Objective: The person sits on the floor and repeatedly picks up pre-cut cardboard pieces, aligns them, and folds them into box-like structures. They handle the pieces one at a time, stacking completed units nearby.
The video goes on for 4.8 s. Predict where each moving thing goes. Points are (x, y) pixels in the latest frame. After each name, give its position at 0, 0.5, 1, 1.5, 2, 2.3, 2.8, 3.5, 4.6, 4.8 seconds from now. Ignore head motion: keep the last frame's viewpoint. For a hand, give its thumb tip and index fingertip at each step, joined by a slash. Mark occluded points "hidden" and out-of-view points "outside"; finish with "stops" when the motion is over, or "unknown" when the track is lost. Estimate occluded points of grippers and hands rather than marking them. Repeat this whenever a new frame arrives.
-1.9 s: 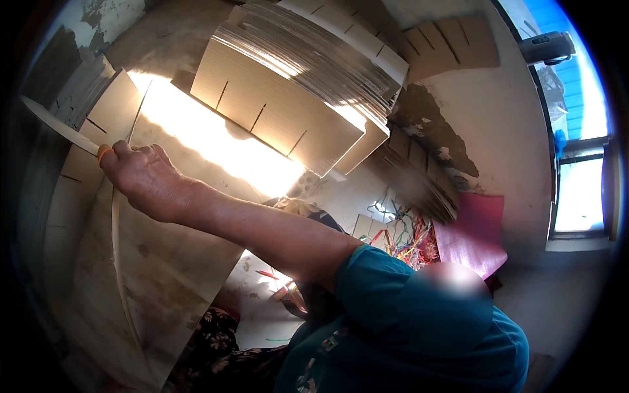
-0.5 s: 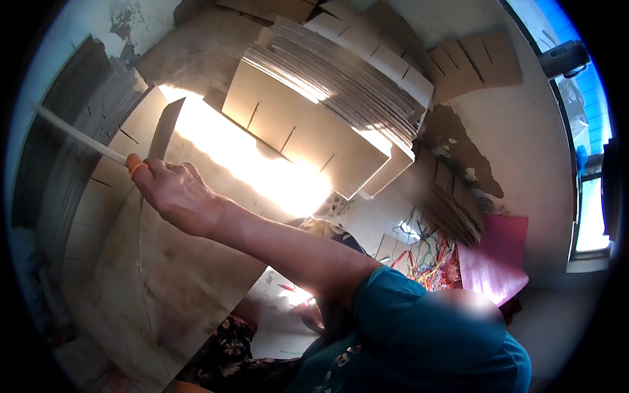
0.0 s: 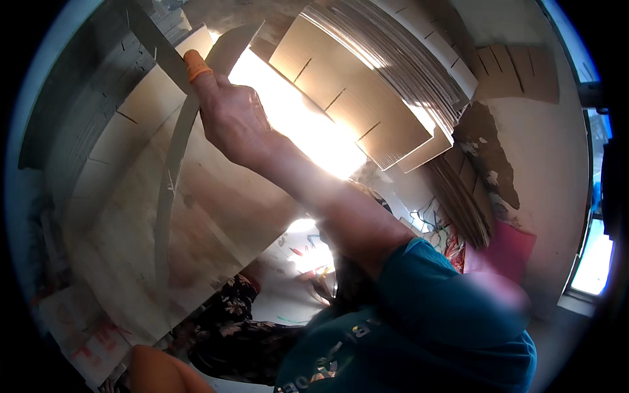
short slotted cardboard piece: (165, 54) (161, 54) (162, 41) (154, 44) (160, 42) (162, 41) (169, 50) (180, 44) (172, 60) (169, 63)
long slotted cardboard strip: (171, 172) (168, 181) (178, 160) (176, 165) (178, 162) (179, 160) (184, 162) (192, 155) (192, 171) (199, 178)
long slotted cardboard strip: (123, 123) (123, 123) (123, 123) (128, 135) (129, 135) (129, 135) (133, 137) (147, 127) (171, 138) (176, 139)
right hand: (209, 103)/(194, 61) (218, 98)/(201, 51) (226, 94)/(212, 50) (223, 96)/(203, 53) (227, 96)/(205, 52) (229, 96)/(205, 53) (242, 96)/(213, 54) (249, 91)/(222, 53) (254, 111)/(221, 74) (263, 119)/(228, 83)

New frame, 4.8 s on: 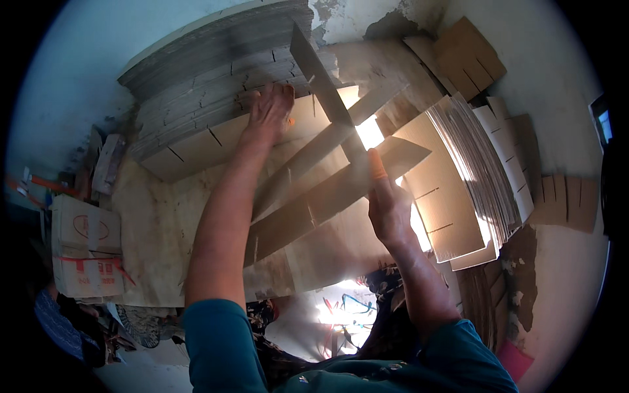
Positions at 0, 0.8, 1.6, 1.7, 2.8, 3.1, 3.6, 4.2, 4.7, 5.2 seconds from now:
short slotted cardboard piece: (333, 106) (336, 115) (333, 125) (333, 125) (322, 149) (319, 150) (311, 186) (314, 181) (304, 175) (309, 194)
long slotted cardboard strip: (314, 206) (316, 216) (317, 236) (317, 237) (314, 248) (311, 248) (296, 271) (292, 272) (273, 280) (266, 297)
long slotted cardboard strip: (300, 164) (301, 173) (297, 193) (296, 194) (290, 207) (284, 210) (266, 241) (262, 248) (245, 237) (228, 245)
long slotted cardboard strip: (231, 133) (238, 129) (234, 141) (234, 142) (237, 161) (232, 157) (229, 208) (219, 215) (211, 220) (205, 224)
left hand: (290, 117)/(287, 94) (283, 102)/(282, 98) (275, 111)/(281, 109) (274, 112)/(280, 109) (263, 136)/(264, 129) (255, 145)/(252, 132) (138, 342)/(95, 300) (221, 270)/(206, 251) (223, 253)/(217, 244) (258, 282)/(230, 253)
right hand: (381, 188)/(375, 150) (382, 195)/(378, 158) (385, 204)/(376, 169) (385, 204)/(376, 169) (378, 213)/(357, 178) (378, 212)/(358, 181) (375, 216)/(354, 186) (368, 222)/(370, 188) (386, 203)/(364, 186) (449, 185)/(461, 162)

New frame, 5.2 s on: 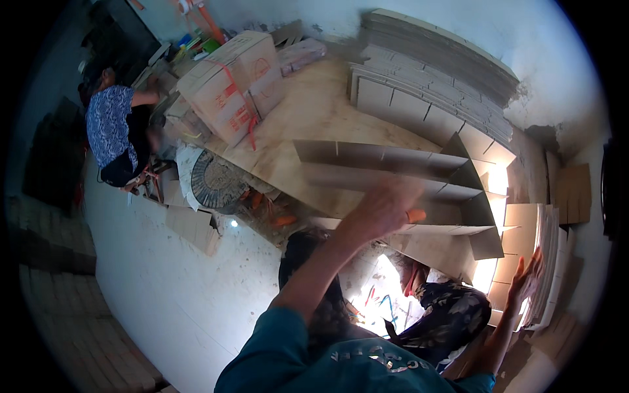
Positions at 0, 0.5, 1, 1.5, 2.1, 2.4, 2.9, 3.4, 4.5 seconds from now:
long slotted cardboard strip: (413, 231) (406, 233) (407, 228) (421, 224) (423, 226) (423, 224) (422, 224) (413, 224) (428, 228)
short slotted cardboard piece: (517, 251) (517, 251) (527, 255) (563, 204) (477, 176) (469, 178) (467, 174) (449, 172) (446, 197)
left hand: (417, 217)/(418, 184) (415, 229)/(419, 221) (413, 225)/(411, 222) (416, 224)/(416, 219) (415, 225)/(420, 218) (414, 223)/(419, 217) (415, 223)/(419, 217) (416, 223)/(418, 220) (417, 224)/(421, 205)
right hand: (522, 258)/(538, 246) (518, 283)/(534, 276) (532, 281)/(540, 280) (557, 255)/(563, 252) (500, 216)/(505, 182) (490, 217)/(492, 187) (491, 216)/(494, 189) (473, 216)/(474, 186) (520, 274)/(536, 263)

